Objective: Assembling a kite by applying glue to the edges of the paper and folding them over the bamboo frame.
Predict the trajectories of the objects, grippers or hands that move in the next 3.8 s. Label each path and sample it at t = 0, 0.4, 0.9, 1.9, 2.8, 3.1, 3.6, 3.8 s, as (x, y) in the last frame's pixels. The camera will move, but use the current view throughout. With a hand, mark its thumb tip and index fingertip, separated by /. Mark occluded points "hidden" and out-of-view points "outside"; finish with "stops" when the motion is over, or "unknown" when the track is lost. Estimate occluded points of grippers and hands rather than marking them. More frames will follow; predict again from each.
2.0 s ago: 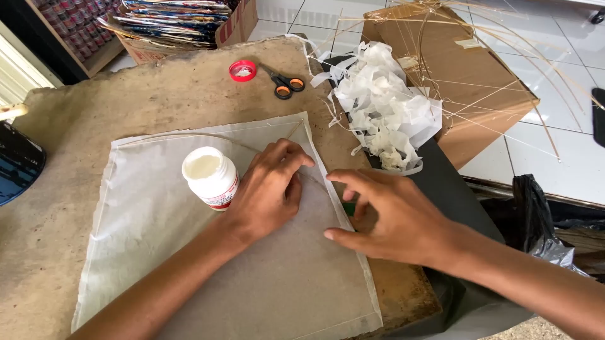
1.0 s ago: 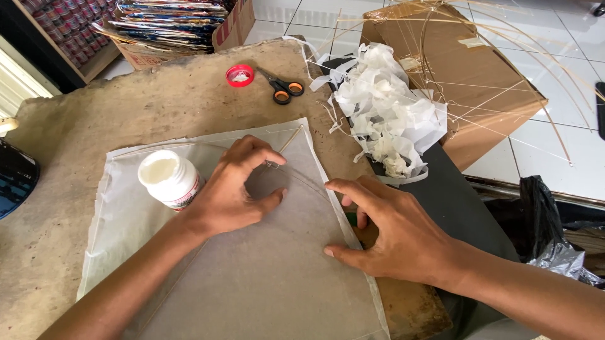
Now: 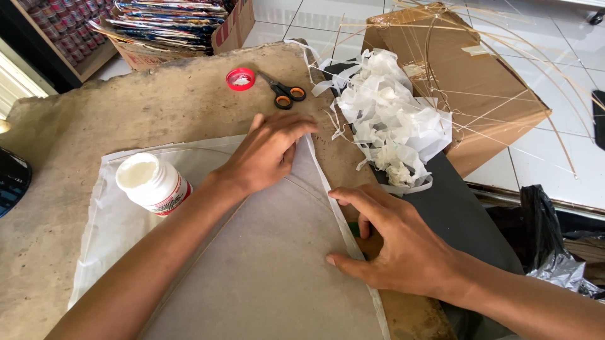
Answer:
left hand: (282, 147)/(318, 133) (276, 150)/(320, 135) (281, 145)/(315, 136) (283, 143)/(310, 129) (285, 139)/(306, 139) (295, 140)/(307, 141) (301, 141)/(303, 146) (301, 141)/(302, 146)
right hand: (332, 260)/(330, 197) (319, 217)/(321, 170) (314, 203)/(316, 161) (314, 184)/(312, 149) (318, 188)/(310, 147) (323, 183)/(314, 142) (316, 186)/(311, 144) (312, 186)/(311, 145)

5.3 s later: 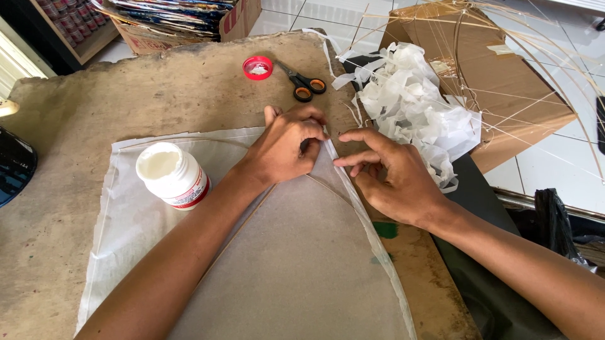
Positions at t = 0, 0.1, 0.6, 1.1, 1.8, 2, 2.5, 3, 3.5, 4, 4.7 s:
left hand: (316, 141)/(327, 146) (317, 142)/(327, 145) (314, 143)/(326, 149) (312, 140)/(326, 150) (311, 140)/(325, 149) (312, 139)/(325, 150) (311, 139)/(323, 149) (303, 142)/(324, 151) stops
right hand: (363, 179)/(338, 143) (361, 180)/(337, 143) (359, 178)/(335, 138) (360, 179)/(329, 133) (374, 192)/(333, 142) (383, 200)/(336, 146) (396, 225)/(348, 175) (402, 226)/(356, 185) (403, 214)/(367, 173) (403, 225)/(360, 184) (410, 228)/(362, 193)

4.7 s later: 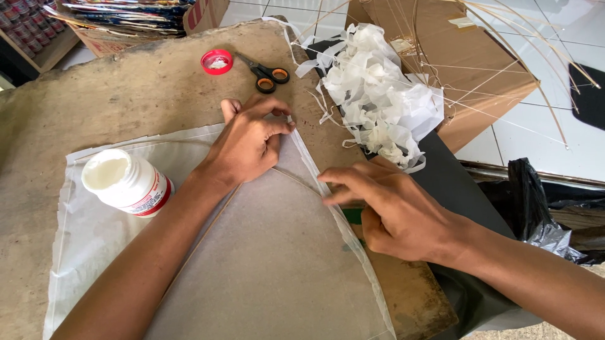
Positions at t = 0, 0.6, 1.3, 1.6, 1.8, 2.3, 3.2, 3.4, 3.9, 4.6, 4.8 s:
left hand: (268, 134)/(292, 140) (269, 134)/(295, 138) (275, 147)/(297, 155) (287, 176)/(284, 177) (292, 195)/(301, 184) (288, 207)/(305, 189) (299, 223)/(301, 208) (299, 216)/(296, 211) (306, 225)/(309, 204) (296, 221)/(314, 203) (293, 220)/(310, 207)
right hand: (376, 212)/(323, 182) (379, 220)/(316, 209) (356, 208)/(316, 181) (355, 214)/(313, 180) (356, 217)/(312, 180) (354, 220)/(324, 185) (364, 228)/(324, 198) (362, 232)/(323, 200) (375, 239)/(327, 209) (372, 229)/(324, 191) (375, 228)/(328, 184)

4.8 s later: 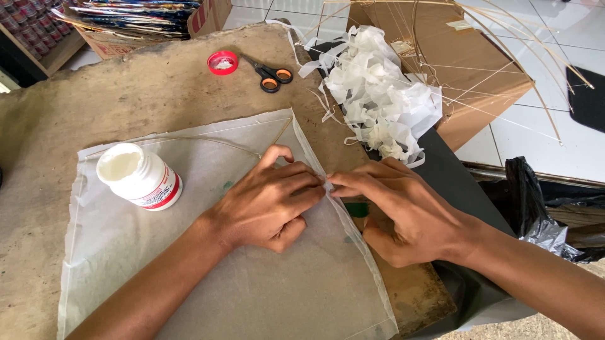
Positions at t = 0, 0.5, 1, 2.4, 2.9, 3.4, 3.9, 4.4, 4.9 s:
white paper kite with bamboo frame: (222, 234) (222, 234) (222, 234) (223, 234) (223, 236) (223, 239) (229, 244) stops
left hand: (298, 212)/(314, 201) (297, 214)/(316, 200) (299, 211)/(325, 195) (292, 210)/(318, 186) (291, 202)/(312, 174) (282, 182)/(307, 149) (272, 158)/(283, 145) (272, 165)/(284, 148) (273, 166)/(295, 148)
right hand: (376, 220)/(332, 177) (382, 225)/(334, 190) (389, 223)/(336, 211) (381, 223)/(332, 191) (375, 220)/(329, 184) (350, 202)/(308, 166) (306, 163)/(284, 130) (334, 166)/(289, 125) (334, 167)/(293, 133)

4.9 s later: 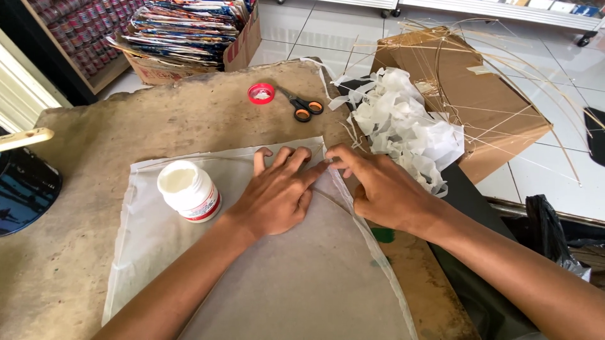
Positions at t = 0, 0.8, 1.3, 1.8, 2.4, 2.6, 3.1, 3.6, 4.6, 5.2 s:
white paper kite with bamboo frame: (259, 256) (261, 264) (245, 272) (245, 272) (245, 272) (245, 272) (245, 272) (245, 272) (248, 256) (247, 253)
left hand: (303, 188)/(323, 173) (275, 215)/(283, 213) (207, 226)/(144, 184) (202, 223)/(174, 187) (202, 224)/(172, 186) (202, 223)/(173, 185) (201, 223)/(172, 185) (193, 228)/(128, 176) (326, 185)/(319, 164) (325, 187)/(318, 159)
right hand: (362, 193)/(326, 160) (337, 182)/(326, 165) (201, 216)/(191, 159) (185, 220)/(169, 187) (191, 221)/(191, 210) (191, 221)/(192, 209) (192, 220)/(173, 198) (260, 188)/(249, 151) (319, 165)/(321, 138) (319, 164)/(317, 148)

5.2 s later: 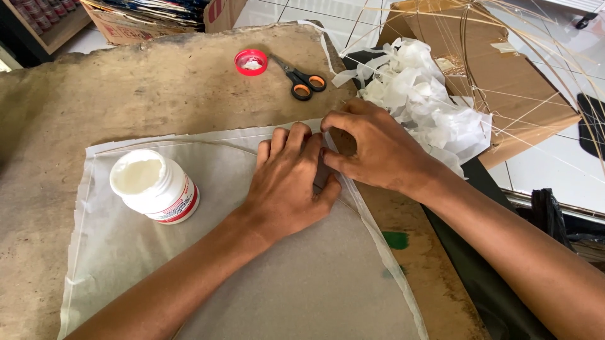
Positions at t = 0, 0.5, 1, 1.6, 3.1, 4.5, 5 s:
left hand: (330, 180)/(321, 146) (330, 182)/(321, 147) (330, 181)/(322, 151) (330, 181)/(317, 144) (308, 170)/(327, 149) stops
right hand: (323, 152)/(321, 133) (321, 153)/(321, 129) (323, 156)/(322, 135) (325, 155)/(317, 110) (359, 156)/(319, 111) (362, 164)/(320, 110) (359, 159)/(324, 105)

